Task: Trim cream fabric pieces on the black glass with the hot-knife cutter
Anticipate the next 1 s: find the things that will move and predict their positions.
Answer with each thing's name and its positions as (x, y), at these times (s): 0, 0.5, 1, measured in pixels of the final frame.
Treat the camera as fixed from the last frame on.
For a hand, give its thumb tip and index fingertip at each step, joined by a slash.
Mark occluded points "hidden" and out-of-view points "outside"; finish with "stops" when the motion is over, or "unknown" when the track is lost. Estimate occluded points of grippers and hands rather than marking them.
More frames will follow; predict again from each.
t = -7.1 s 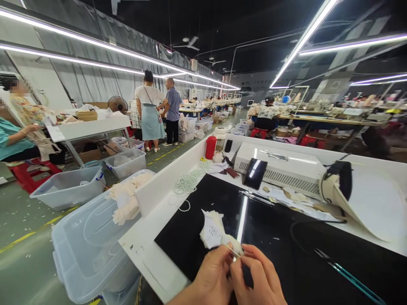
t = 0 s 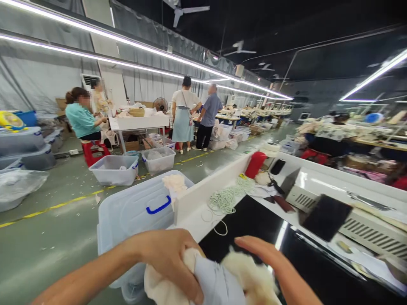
large stack of cream fabric pieces: (213, 281) (209, 283) outside
white paper label: (218, 284) (250, 298) outside
left hand: outside/(199, 289) outside (231, 213)/(226, 221)

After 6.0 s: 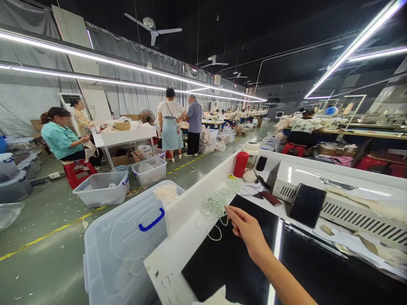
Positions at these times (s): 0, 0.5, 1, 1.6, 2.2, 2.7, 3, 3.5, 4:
large stack of cream fabric pieces: hidden hidden (212, 255) (207, 232) (207, 235) (220, 252) (229, 264) (230, 268) (240, 272)
white paper label: hidden hidden (179, 226) (187, 218) (188, 221) (206, 231) (218, 237) (224, 239) (236, 223)
right hand: (226, 212)/(225, 209) (245, 248)/(241, 244) (250, 256)/(243, 253) (251, 255)/(243, 251) (251, 256)/(244, 252) (269, 255)/(261, 248) (256, 248)/(247, 237) (252, 251)/(233, 240) (250, 230)/(240, 224)

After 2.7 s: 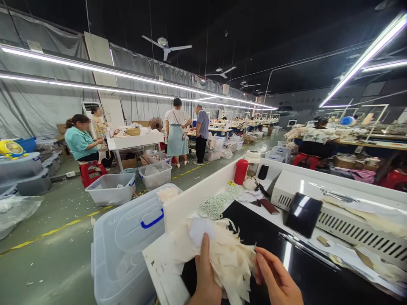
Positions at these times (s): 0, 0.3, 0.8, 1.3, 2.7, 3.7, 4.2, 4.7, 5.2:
large stack of cream fabric pieces: (212, 250) (220, 262) (219, 264) (227, 269) (223, 250) (226, 257) (226, 257) (225, 257) (220, 253)
white paper label: (201, 230) (212, 236) (215, 236) (227, 223) (240, 195) (232, 200) stops
right hand: (257, 255)/(252, 251) (244, 247)/(237, 237) (237, 247)/(223, 238) (240, 230)/(232, 225) (247, 197)/(247, 198) (235, 203)/(237, 200) outside (228, 292)/(222, 258) (226, 245)/(229, 234)

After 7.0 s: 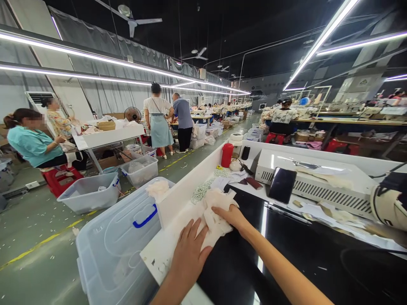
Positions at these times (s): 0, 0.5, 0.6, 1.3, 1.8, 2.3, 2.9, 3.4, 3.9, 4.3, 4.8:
single cream fabric piece: hidden hidden hidden hidden hidden hidden hidden hidden (237, 277) (245, 287) (242, 286)
left hand: (210, 242)/(210, 226) (205, 245)/(212, 227) (205, 245)/(211, 227) (204, 242)/(211, 225) (201, 233)/(203, 217) (207, 236)/(200, 208) (201, 218)/(195, 205) (200, 209)/(197, 210) (243, 255)/(234, 246) (263, 268)/(248, 265) (259, 260)/(245, 264)
right hand: (215, 202)/(215, 204) (220, 225)/(209, 216) (223, 226)/(211, 219) (223, 222)/(221, 222) (218, 230)/(209, 222) (217, 235)/(209, 220) (224, 244)/(214, 229) (238, 269)/(226, 263) (261, 262)/(242, 242) (250, 298)/(243, 299) outside

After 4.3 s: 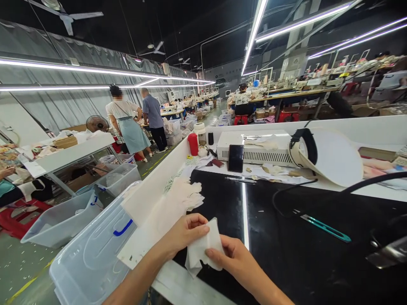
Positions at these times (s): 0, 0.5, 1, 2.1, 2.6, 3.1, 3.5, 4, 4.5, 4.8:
single cream fabric piece: (205, 247) (204, 248) (212, 233) (225, 251) (226, 251) (221, 247) stops
black hot-knife cutter: (389, 247) (389, 247) (389, 247) (389, 247) (389, 247) (321, 237) (268, 247) (261, 250) (248, 245) (245, 246)
left hand: (212, 227)/(208, 231) (212, 223)/(207, 230) (217, 220)/(216, 227) (214, 269)/(219, 265) (213, 256)/(216, 255) (245, 292)/(238, 287) (244, 289)/(243, 285) (246, 285)/(240, 293) (247, 284)/(244, 291) (247, 282)/(246, 287)
right hand: (204, 252)/(206, 257) (205, 265)/(219, 273) (224, 245)/(223, 254) (288, 283)/(257, 277) unknown

